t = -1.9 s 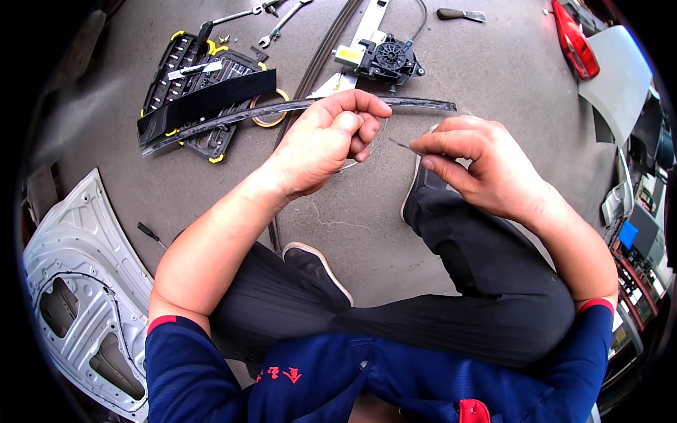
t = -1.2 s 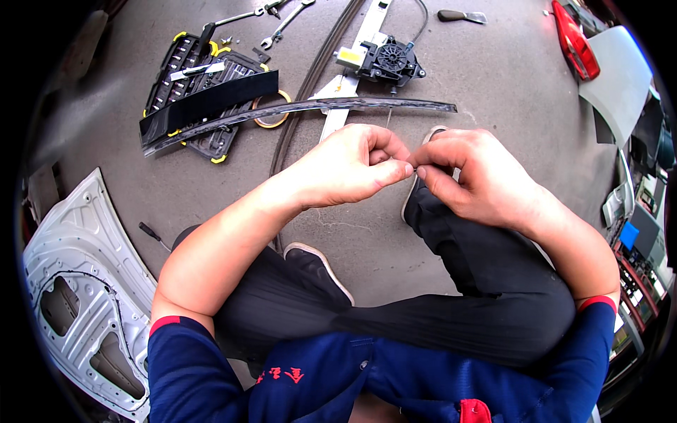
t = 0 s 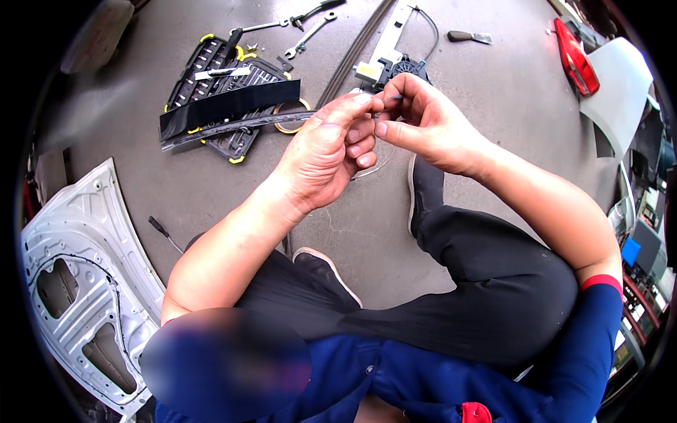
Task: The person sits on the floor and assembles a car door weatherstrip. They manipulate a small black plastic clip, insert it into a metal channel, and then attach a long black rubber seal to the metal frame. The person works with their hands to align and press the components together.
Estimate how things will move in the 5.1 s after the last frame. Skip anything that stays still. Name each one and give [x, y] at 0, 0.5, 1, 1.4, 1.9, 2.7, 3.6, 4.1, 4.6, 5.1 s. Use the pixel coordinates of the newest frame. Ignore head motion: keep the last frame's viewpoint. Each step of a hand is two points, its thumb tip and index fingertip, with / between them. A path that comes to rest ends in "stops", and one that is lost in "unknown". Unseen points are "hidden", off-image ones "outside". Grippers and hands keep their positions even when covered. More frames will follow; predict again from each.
short thin black strip: [379, 106] [295, 100] [293, 115] [289, 117] [288, 116] [286, 118] [299, 115] [294, 116] [296, 117] [309, 114]
left hand: [361, 93]/[379, 106] [267, 108]/[281, 100] [294, 138]/[284, 117] [290, 140]/[277, 118] [287, 132]/[277, 119] [277, 122]/[271, 120] [293, 135]/[291, 115] [284, 131]/[278, 116] [284, 137]/[277, 119] [306, 134]/[305, 115]
right hand: [381, 131]/[385, 107] [315, 99]/[312, 91] [312, 113]/[305, 110] [308, 115]/[304, 114] [313, 118]/[308, 117] [323, 119]/[306, 117] [335, 113]/[309, 111] stops

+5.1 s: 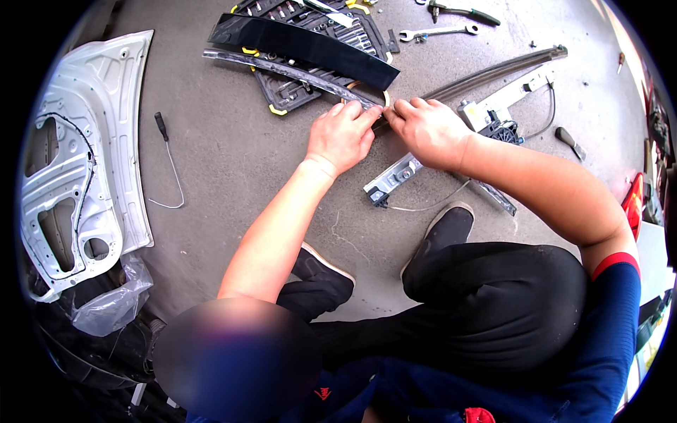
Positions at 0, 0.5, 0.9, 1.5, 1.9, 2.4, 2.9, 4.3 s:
long curved black door trim strip: [377, 109] [383, 113] [378, 109] [375, 110] [377, 108] [382, 112] [382, 112] [358, 94]
short thin black strip: [383, 110] [396, 110] [388, 97] [384, 94] [405, 85] [396, 106] [384, 61] [302, 69]
left hand: [367, 128]/[379, 109] [362, 131]/[378, 110] [363, 135]/[376, 112] [359, 118]/[367, 104] [358, 114]/[365, 100] [389, 90]/[393, 97] [368, 54]/[376, 56] [291, 65]/[283, 69]
right hand: [409, 132]/[390, 109] [409, 113]/[401, 81] [388, 103]/[381, 79] [390, 108]/[381, 86] [412, 100]/[396, 73] [414, 116]/[384, 81] [412, 89]/[391, 63] [318, 78]/[330, 74]

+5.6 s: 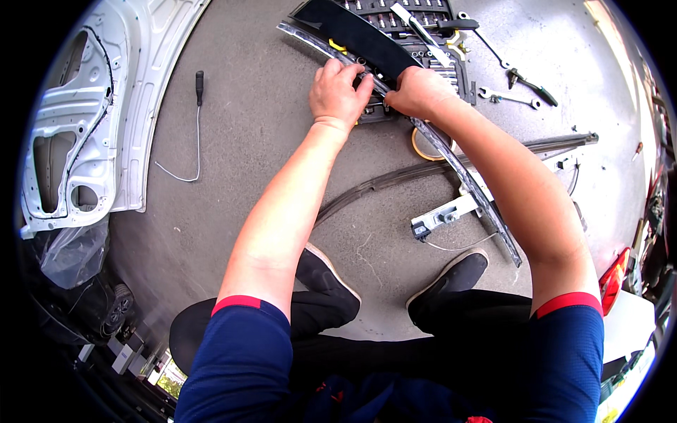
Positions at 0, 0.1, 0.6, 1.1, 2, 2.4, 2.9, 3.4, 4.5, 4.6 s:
left hand: [369, 77]/[361, 71] [368, 79]/[362, 72] [369, 77]/[358, 71] [367, 75]/[353, 66] [366, 74]/[351, 60] [365, 74]/[351, 60] [367, 74]/[353, 62] [369, 74]/[355, 61] [365, 73]/[350, 63] [364, 73]/[349, 63]
right hand: [393, 96]/[406, 93] [393, 97]/[407, 93] [393, 106]/[410, 99] [391, 105]/[413, 99] [415, 115]/[407, 106] [409, 107]/[408, 103] [398, 86]/[401, 85] [393, 88]/[391, 83] [388, 105]/[382, 84] [387, 105]/[378, 83]

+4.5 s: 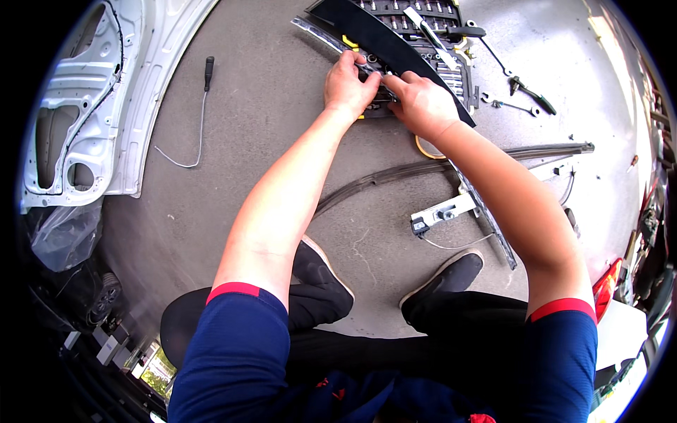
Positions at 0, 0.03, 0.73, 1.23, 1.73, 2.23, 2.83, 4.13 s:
long curved black door trim strip: [428, 127] [428, 127] [423, 124] [421, 128] [421, 126] [435, 105] [454, 89] [461, 98]
left hand: [374, 72]/[360, 61] [373, 72]/[359, 62] [347, 59]/[353, 49] [351, 67]/[363, 64] [347, 66]/[352, 70] [373, 46]/[373, 51] [382, 5]/[449, 30] [446, 86]/[451, 115]
right hand: [395, 103]/[391, 83] [393, 104]/[386, 82] [398, 100]/[390, 92] [393, 100]/[386, 91] [394, 101]/[386, 85] [416, 96]/[408, 62] [466, 98]/[447, 136] [473, 110]/[467, 152]

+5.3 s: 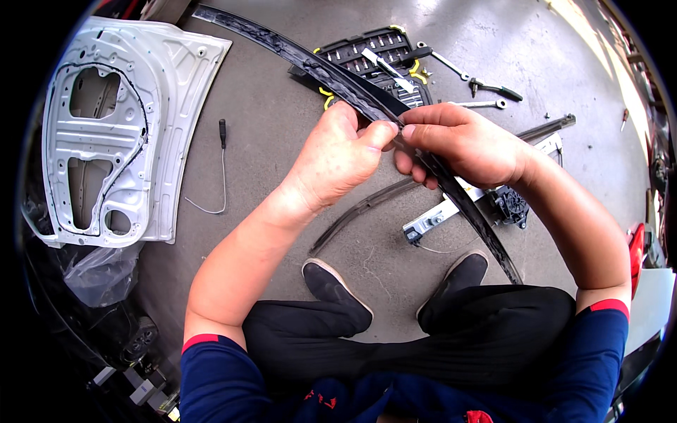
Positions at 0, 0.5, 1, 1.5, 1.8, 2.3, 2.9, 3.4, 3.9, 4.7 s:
long curved black door trim strip: [400, 129] [397, 136] [395, 133] [397, 131] [396, 133] [393, 131] [394, 133] [394, 130] [394, 123] [384, 127]
left hand: [400, 121]/[414, 132] [383, 126]/[395, 143] [388, 119]/[391, 144] [392, 120]/[400, 142] [388, 123]/[399, 139] [373, 113]/[383, 129] [373, 113]/[383, 133] [367, 110]/[375, 127] [358, 102]/[364, 119] [357, 108]/[381, 123]
right hand: [402, 132]/[389, 146] [406, 148]/[390, 159] [400, 145]/[383, 149] [404, 143]/[388, 152] [404, 148]/[394, 160] [403, 146]/[398, 164] [405, 132]/[392, 162] [402, 135]/[395, 153] [404, 131]/[404, 156] [397, 138]/[406, 163]

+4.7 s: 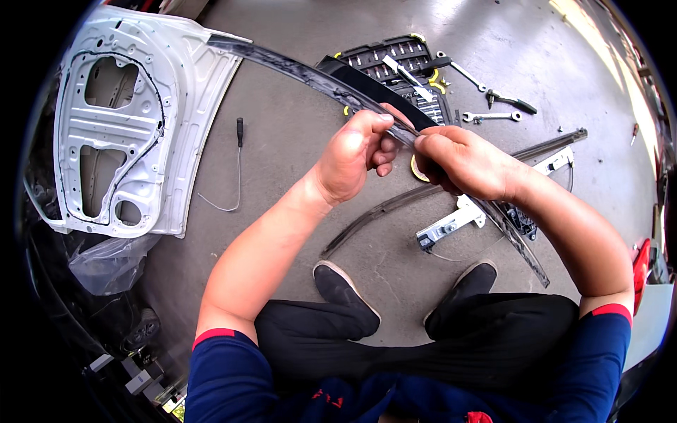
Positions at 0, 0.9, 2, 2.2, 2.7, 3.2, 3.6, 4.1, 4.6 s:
left hand: [381, 114]/[403, 130] [338, 88]/[362, 97] [338, 76]/[358, 95] [367, 95]/[362, 112] [352, 99]/[377, 108] [375, 109]/[359, 124] [361, 110]/[381, 110] [364, 105]/[361, 111] [371, 116]/[364, 117]
right hand: [418, 145]/[425, 170] [424, 145]/[431, 173] [422, 158]/[428, 174] [418, 166]/[427, 174] [420, 173]/[431, 178] [418, 176]/[433, 166] [418, 179]/[441, 171] [417, 181]/[438, 165] [429, 177]/[450, 164]

